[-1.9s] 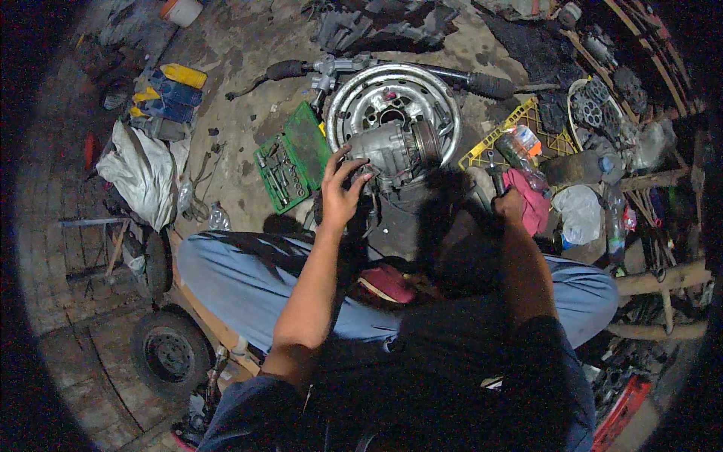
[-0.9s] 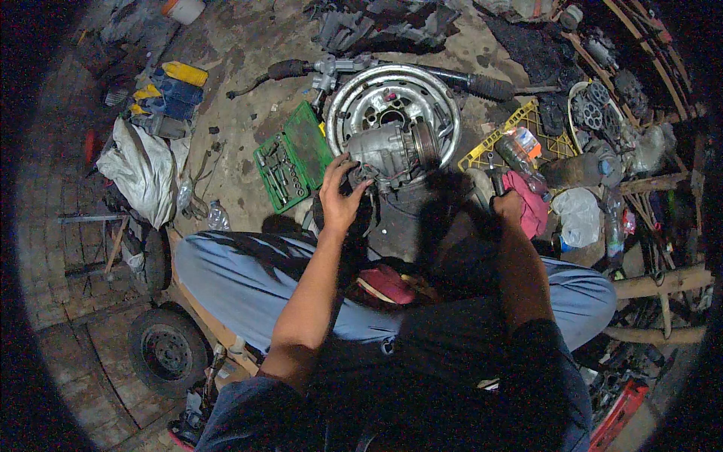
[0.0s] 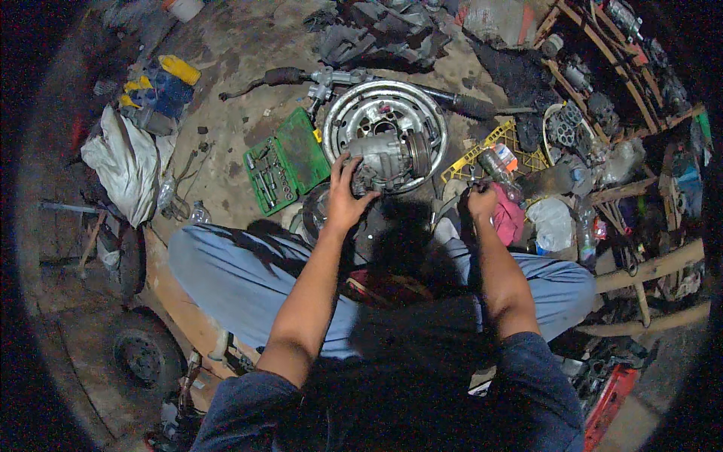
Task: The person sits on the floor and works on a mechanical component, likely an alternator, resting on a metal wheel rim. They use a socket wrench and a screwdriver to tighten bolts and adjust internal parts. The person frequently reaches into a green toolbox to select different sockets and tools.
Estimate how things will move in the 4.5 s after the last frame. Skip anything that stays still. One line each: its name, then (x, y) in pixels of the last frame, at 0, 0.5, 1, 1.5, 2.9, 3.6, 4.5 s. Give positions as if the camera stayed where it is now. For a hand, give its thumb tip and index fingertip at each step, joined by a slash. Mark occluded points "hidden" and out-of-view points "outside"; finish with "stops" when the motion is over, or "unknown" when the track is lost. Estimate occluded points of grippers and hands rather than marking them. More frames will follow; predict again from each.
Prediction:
left hand: (377, 193)/(359, 158) (380, 193)/(364, 161) (365, 152)/(348, 146) (364, 151)/(352, 147) (260, 159)/(274, 154) (223, 201)/(236, 194) (362, 176)/(356, 166)
right hand: (475, 186)/(481, 183) (430, 163)/(441, 152) (408, 136)/(430, 129) (412, 134)/(428, 130) (457, 94)/(451, 97) (420, 44)/(404, 43) (390, 169)/(394, 157)

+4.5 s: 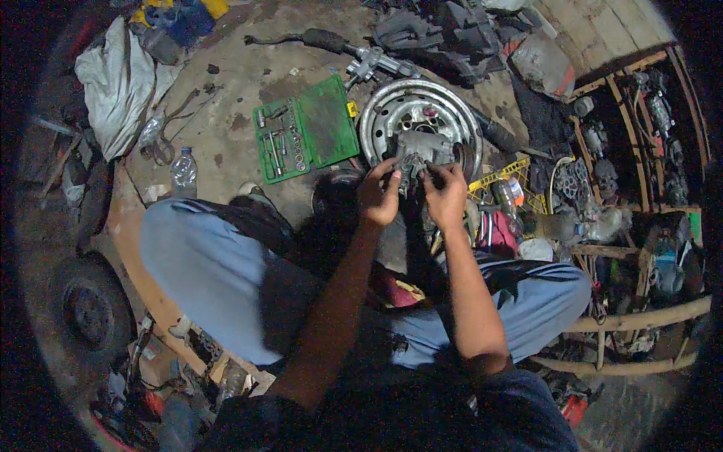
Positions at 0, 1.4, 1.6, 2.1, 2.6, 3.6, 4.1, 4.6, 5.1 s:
slim socket extension bar: hidden (383, 170) (383, 169) (383, 168) (383, 168) hidden hidden (300, 144) (297, 142)
left hand: (397, 175)/(392, 163) (398, 174)/(396, 159) (397, 173)/(395, 159) (397, 170)/(392, 155) (397, 170)/(394, 154) (320, 180)/(323, 179) (281, 148)/(284, 148) (299, 140)/(294, 138) (294, 139)/(291, 140)
right hand: (426, 177)/(432, 166) (425, 188)/(436, 166) (427, 189)/(429, 174) (421, 190)/(424, 174) (420, 186)/(423, 172) (348, 184)/(344, 176) (327, 153)/(326, 147) (306, 145)/(303, 136) (312, 138)/(312, 132)

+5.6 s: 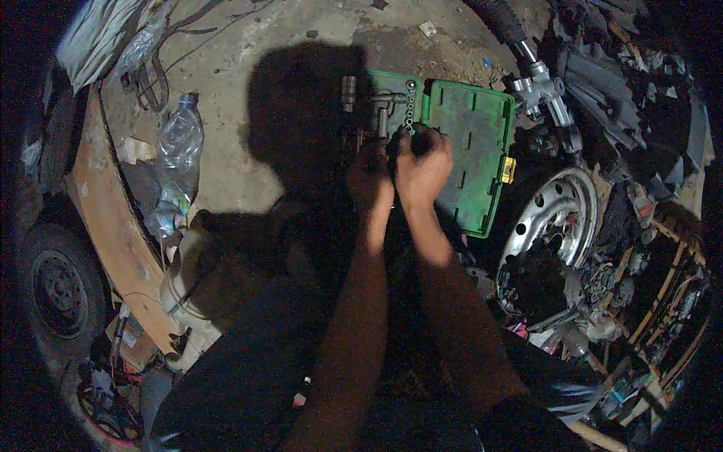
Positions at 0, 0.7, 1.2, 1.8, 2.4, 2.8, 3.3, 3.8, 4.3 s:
small chrome socket: (407, 133) (456, 159) (539, 253) (583, 322) (561, 302) (567, 315) (568, 344) (577, 342) (571, 322)
slim socket extension bar: (398, 159) (398, 161) (460, 181) (574, 356) (543, 280) (548, 281) (544, 277) (550, 283) (550, 284)
left hand: (382, 147)/(381, 142) (386, 144)/(388, 140) (493, 168)/(494, 163) (578, 366)/(582, 341) (550, 287)/(549, 276) (556, 287)/(552, 278) (554, 287)/(549, 271) (560, 294)/(552, 278) (564, 294)/(551, 279)
right hand: (411, 136)/(421, 131) (474, 162)/(458, 159) (594, 352)/(587, 329) (583, 330)/(580, 314) (567, 308)/(558, 296) (574, 321)/(566, 309) (567, 349)/(576, 339) (585, 347)/(576, 332) (571, 329)/(569, 321)

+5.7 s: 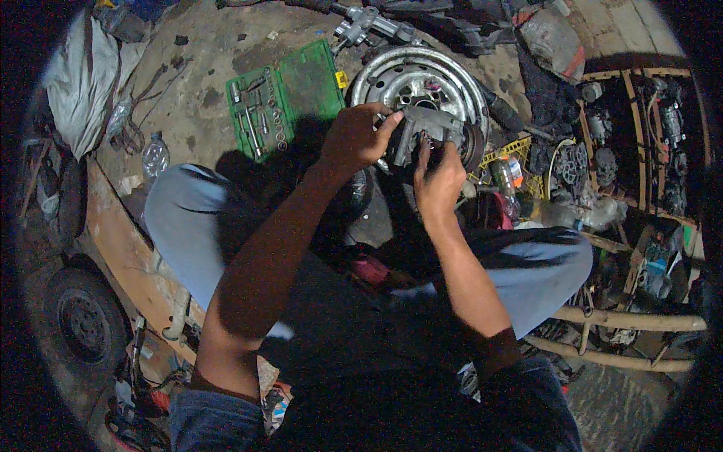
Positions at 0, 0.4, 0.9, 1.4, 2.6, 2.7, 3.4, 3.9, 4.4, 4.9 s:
small chrome socket: (425, 139) (429, 139) (435, 139) (451, 145) (423, 139) (424, 140) (424, 143) (423, 141) stops
left hand: (400, 119)/(386, 118) (399, 115)/(387, 116) (400, 113)/(387, 113) (399, 112)/(387, 112) (398, 112)/(387, 109) (399, 112)/(387, 109) (397, 110)/(385, 110) (395, 109)/(385, 109) (399, 122)/(388, 120) (403, 154)/(397, 119)
right hand: (427, 146)/(436, 149) (426, 158)/(435, 145) (438, 145)/(440, 145) (460, 143)/(449, 144) (430, 148)/(437, 144) (428, 147)/(436, 144) (424, 150)/(435, 144) (427, 149)/(436, 146) (429, 147)/(434, 143) (422, 143)/(430, 143)

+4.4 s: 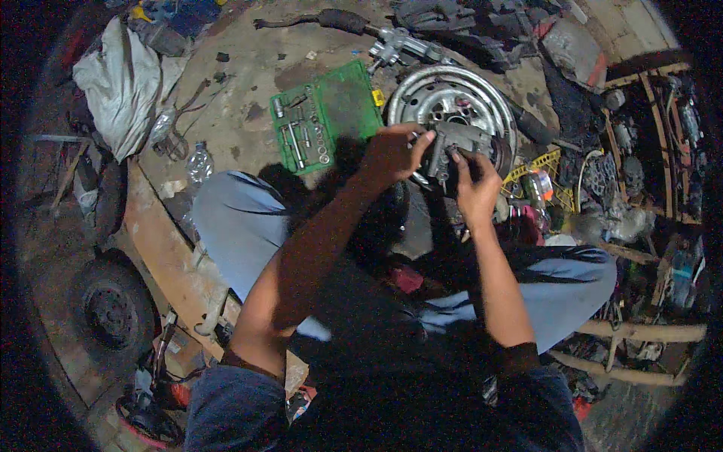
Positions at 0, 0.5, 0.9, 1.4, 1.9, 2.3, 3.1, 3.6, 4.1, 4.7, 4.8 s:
ratchet wrench: hidden hidden hidden hidden (536, 239) (524, 235) (511, 180) (518, 162) (570, 212) (526, 222) (517, 222)
dark steel deep socket: hidden hidden hidden hidden hidden hidden hidden hidden (539, 167) (489, 164) (475, 157)
left hand: (431, 136)/(421, 135) (436, 166)/(429, 134) (435, 174)/(429, 135) (432, 170)/(427, 132) (447, 160)/(446, 134) (435, 155)/(434, 143) (428, 145)/(426, 137) (407, 145)/(404, 135) (488, 156)/(482, 157) (483, 130)/(483, 158) (468, 123)/(469, 150)
right hand: (459, 160)/(464, 156) (453, 156)/(461, 156) (452, 155)/(461, 156) (452, 158)/(460, 153) (520, 184)/(514, 185) (532, 202)/(519, 206) (500, 164)/(502, 156) (511, 145)/(511, 141) (533, 175)/(561, 151) (539, 181)/(503, 170) (524, 172)/(479, 179)

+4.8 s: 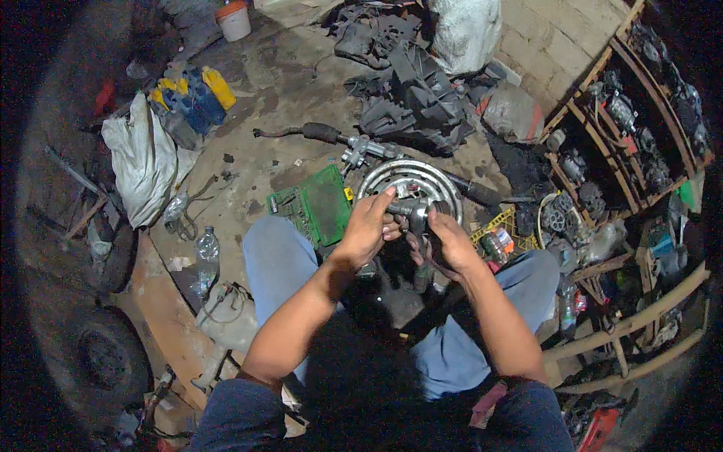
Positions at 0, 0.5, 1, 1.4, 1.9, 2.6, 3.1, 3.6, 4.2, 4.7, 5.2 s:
ratchet wrench: (423, 234) (461, 221) (473, 227) (452, 239) (439, 235) (457, 221) (429, 236) (392, 247) (402, 238) (421, 245) (417, 247)
slim socket extension bar: hidden hidden hidden (401, 199) (404, 214) (409, 213) (377, 237) (350, 242) (355, 236) (363, 230) (363, 229)
dark steel deep socket: (400, 209) (366, 173) (405, 187) hidden hidden hidden hidden hidden hidden hidden hidden
left hand: (391, 188)/(398, 207) (350, 158)/(351, 183) (391, 171)/(396, 195) (396, 188)/(409, 201) (399, 195)/(425, 199) (409, 214)/(415, 206) (391, 237)/(385, 237) (370, 241)/(379, 248) (379, 233)/(391, 241) (384, 226)/(391, 231) (385, 225)/(387, 237)
right hand: (431, 209)/(408, 224) (471, 198)/(445, 217) (484, 201)/(454, 220) (457, 214)/(435, 223) (421, 239)/(423, 215) (435, 219)/(436, 208) (413, 242)/(414, 229) (390, 253)/(380, 236) (401, 221)/(402, 218) (421, 212)/(408, 224) (415, 216)/(407, 227)

